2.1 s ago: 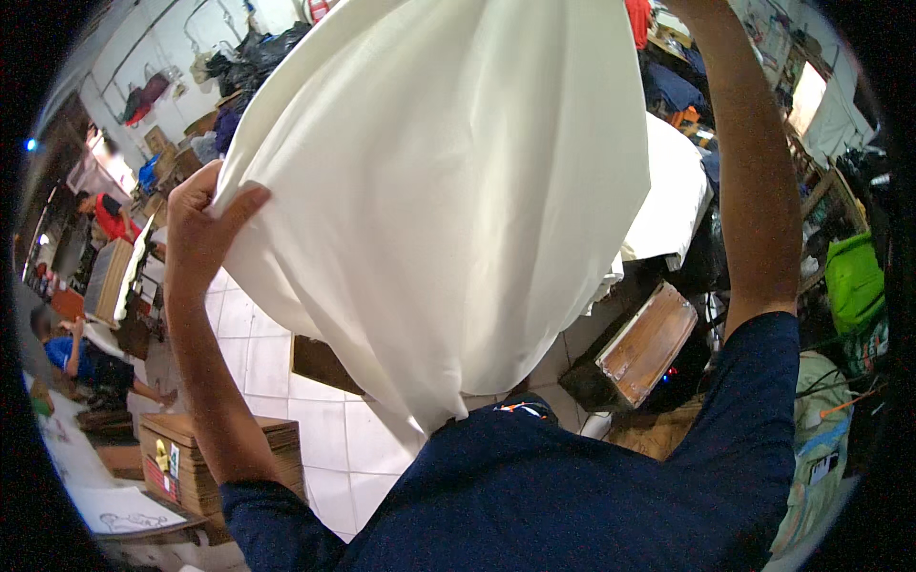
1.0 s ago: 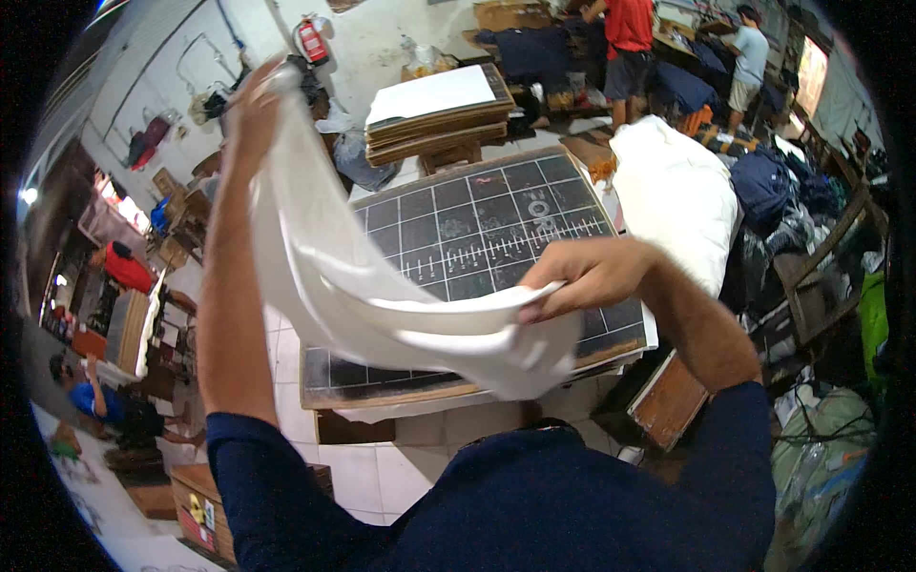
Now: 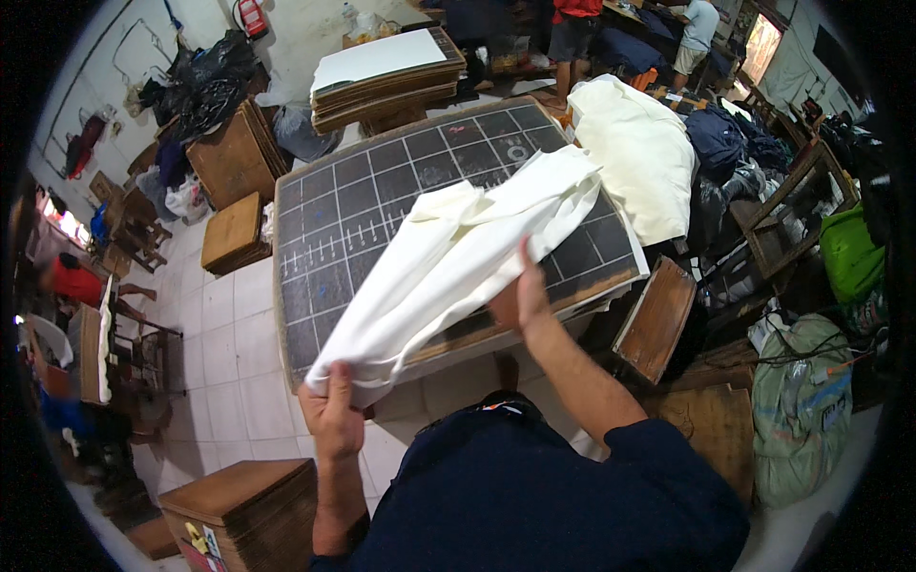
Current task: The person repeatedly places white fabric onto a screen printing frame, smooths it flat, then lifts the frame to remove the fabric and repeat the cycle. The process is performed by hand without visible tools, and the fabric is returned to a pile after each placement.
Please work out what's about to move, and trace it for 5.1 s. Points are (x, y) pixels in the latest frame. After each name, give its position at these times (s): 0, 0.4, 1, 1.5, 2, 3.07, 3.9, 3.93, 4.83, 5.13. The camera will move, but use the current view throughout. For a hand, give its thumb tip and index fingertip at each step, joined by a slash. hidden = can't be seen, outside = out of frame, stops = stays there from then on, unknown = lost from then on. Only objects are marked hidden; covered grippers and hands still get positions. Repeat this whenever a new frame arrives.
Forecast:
white fabric panel: (458, 257) (448, 309) (366, 365) (460, 227) (479, 234) (478, 234) (435, 193) (436, 191) (397, 127) (421, 181)
left hand: (337, 363)/(349, 347) (270, 407)/(285, 397) (156, 392)/(142, 365) (270, 251)/(277, 255) (368, 355)/(357, 355) (270, 344)/(278, 346) (219, 288)/(238, 284) (216, 279)/(235, 276) (227, 188)/(240, 191) (284, 264)/(292, 272)
right hand: (521, 239)/(480, 238) (588, 265)/(578, 259) (700, 215)/(686, 196) (578, 155)/(578, 147) (641, 247)/(644, 246) (607, 279)/(608, 259) (675, 135)/(660, 123) (672, 124)/(657, 113) (624, 96)/(621, 97) (608, 156)/(611, 159)

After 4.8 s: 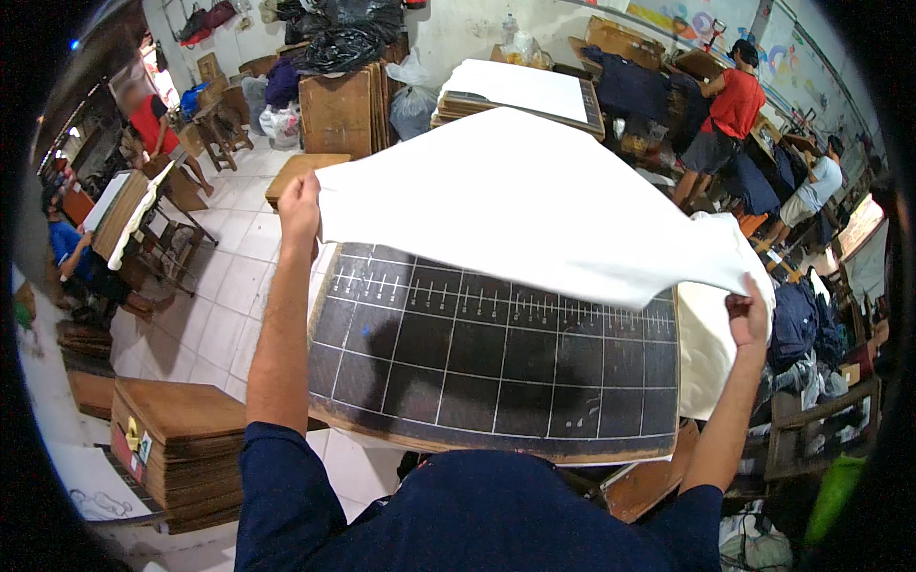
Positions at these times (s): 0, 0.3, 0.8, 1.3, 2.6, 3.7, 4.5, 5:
white fabric panel: (522, 207) (516, 263) (511, 272) (516, 292) (507, 317) (516, 331) (519, 335) (504, 325)
left hand: (310, 171)/(323, 180) (339, 269)/(344, 279) (339, 285)/(329, 275) (334, 331)/(327, 316) (334, 390)/(322, 372) (324, 406)/(314, 385) (323, 410)/(312, 388) (332, 422)/(306, 408)
right hand: (747, 274)/(744, 272) (699, 319)/(701, 322) (679, 306)/(687, 315) (699, 356)/(697, 369) (703, 389)/(698, 398) (695, 403)/(688, 409) (690, 405)/(684, 410) (692, 423)/(682, 427)

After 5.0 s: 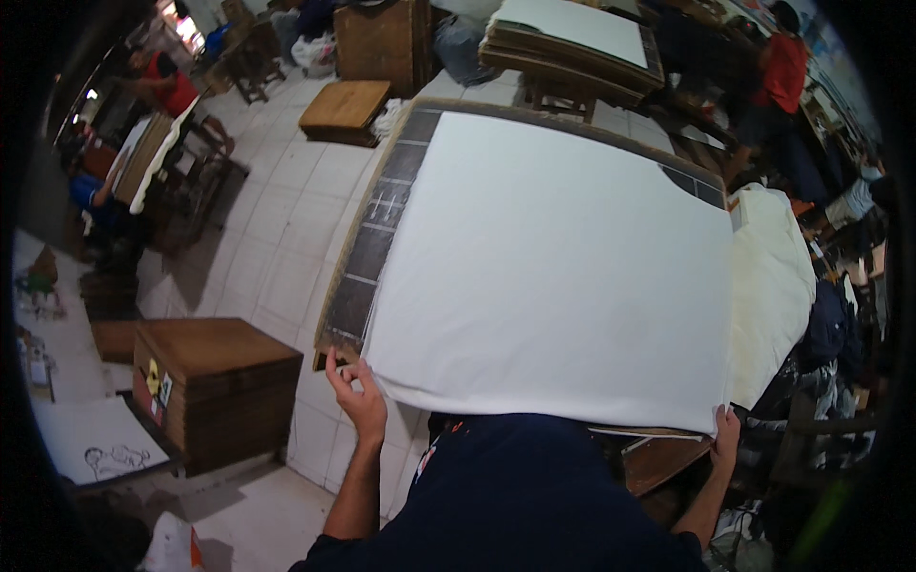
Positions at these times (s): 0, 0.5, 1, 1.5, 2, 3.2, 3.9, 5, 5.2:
white fabric panel: (555, 269) (545, 279) (596, 306) (589, 307) (565, 311) (594, 307) (569, 278) (562, 254) (569, 255)
left hand: (360, 363)/(333, 348) (346, 362)/(329, 357) (360, 364)/(382, 361) (394, 374)/(407, 377) (413, 387)/(416, 386) (420, 320)/(403, 283) (420, 334)/(403, 295) (413, 345)/(399, 305) (415, 343)/(401, 304)
right hand: (722, 405)/(712, 406) (720, 410)/(711, 409) (715, 421)/(707, 436) (652, 410)/(649, 440) (609, 433)/(607, 448) (705, 415)/(701, 418) (556, 237)/(559, 196) (633, 198)/(640, 165) (646, 220)/(659, 186)

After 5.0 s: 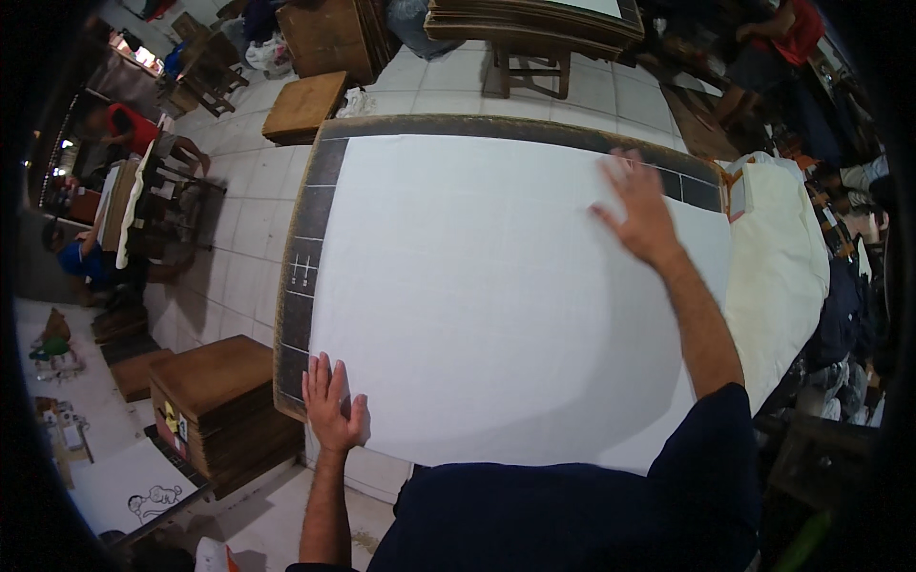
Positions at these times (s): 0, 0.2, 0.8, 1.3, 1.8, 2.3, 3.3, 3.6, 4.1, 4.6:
white fabric panel: (501, 293) (507, 297) (503, 325) (430, 365) (395, 350) stops
black grid board with yellow mark: hidden hidden hidden (268, 359) (322, 300) (312, 307) (306, 385) (247, 390) (243, 288) (192, 322)
left hand: (359, 397)/(338, 362) (360, 395)/(339, 362) (365, 385)/(342, 355) (354, 390)/(316, 358) (319, 369)/(322, 360) (309, 368)/(301, 347) (324, 469)/(321, 460) (323, 432)/(329, 432) (249, 350)/(261, 350) (198, 336)/(209, 337)
right hand: (595, 208)/(605, 161) (612, 236)/(630, 190) (638, 340)/(673, 303) (704, 419)/(731, 411) (526, 464)/(534, 460) (446, 481)/(457, 463) (297, 352)/(307, 350) (259, 354)/(265, 342) (369, 485)/(354, 432) (435, 546)/(434, 484)

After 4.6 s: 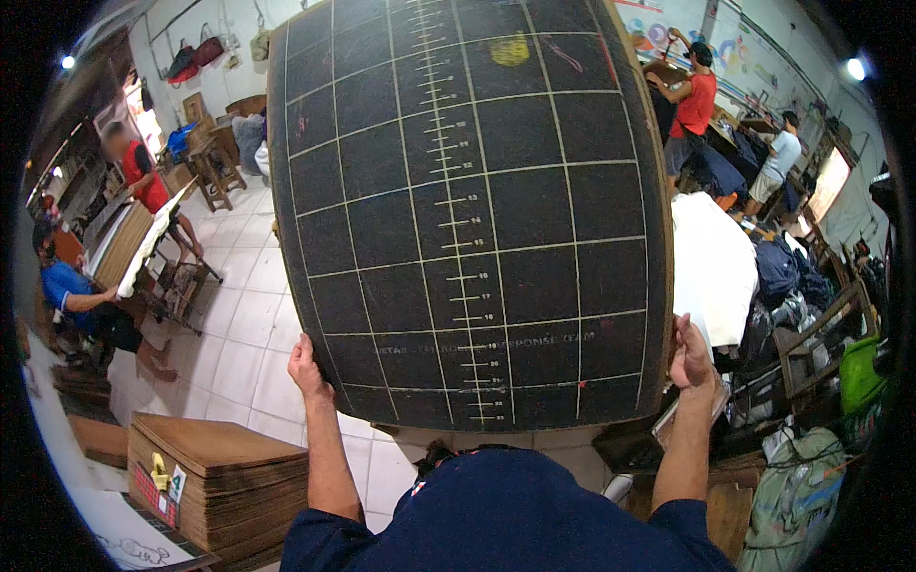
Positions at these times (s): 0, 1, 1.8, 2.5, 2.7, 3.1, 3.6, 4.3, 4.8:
black grid board with yellow mark: (465, 214) (675, 227) (605, 265) (594, 263) (595, 266) (608, 265) (601, 277) (621, 278) (647, 275)
left hand: (301, 332)/(313, 338) (514, 340)/(531, 339) (454, 303)/(454, 325) (449, 312)/(435, 307) (446, 319)/(430, 312) (442, 318)/(431, 310) (424, 342)/(423, 350) (515, 329)/(497, 307) (654, 322)/(648, 298)
right hand: (689, 313)/(652, 313) (783, 324)/(766, 305) (684, 362)/(685, 350) (661, 360)/(650, 363) (663, 360)/(648, 369) (732, 317)/(736, 319) (727, 342)/(726, 340) (722, 342)/(720, 342) (723, 360)/(718, 358)

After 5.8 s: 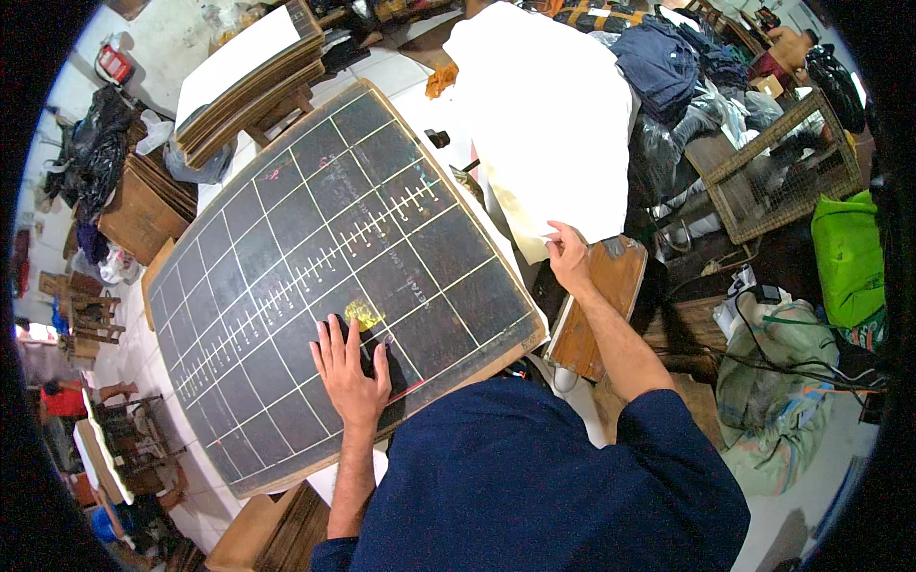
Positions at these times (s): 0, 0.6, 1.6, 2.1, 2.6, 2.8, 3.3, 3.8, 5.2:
white fabric panel: (541, 122) (575, 107) (577, 17) (471, 73) (351, 243) (329, 256) (290, 373) (243, 455) (235, 266)
left hand: (377, 348)/(352, 321) (513, 193)/(534, 212) outside (105, 89)/(120, 66) (349, 381)/(330, 360) (285, 406)/(271, 374) (224, 557)/(213, 523) (198, 565)/(189, 544) (192, 389)/(200, 380)
right hand: (549, 242)/(549, 230) (560, 207)/(566, 195) (726, 65)/(721, 53) (729, 171)/(720, 147) (373, 399)/(366, 387) (409, 251)/(370, 269) (481, 127)/(450, 128) (650, 148)/(627, 110) (480, 136)/(471, 140)

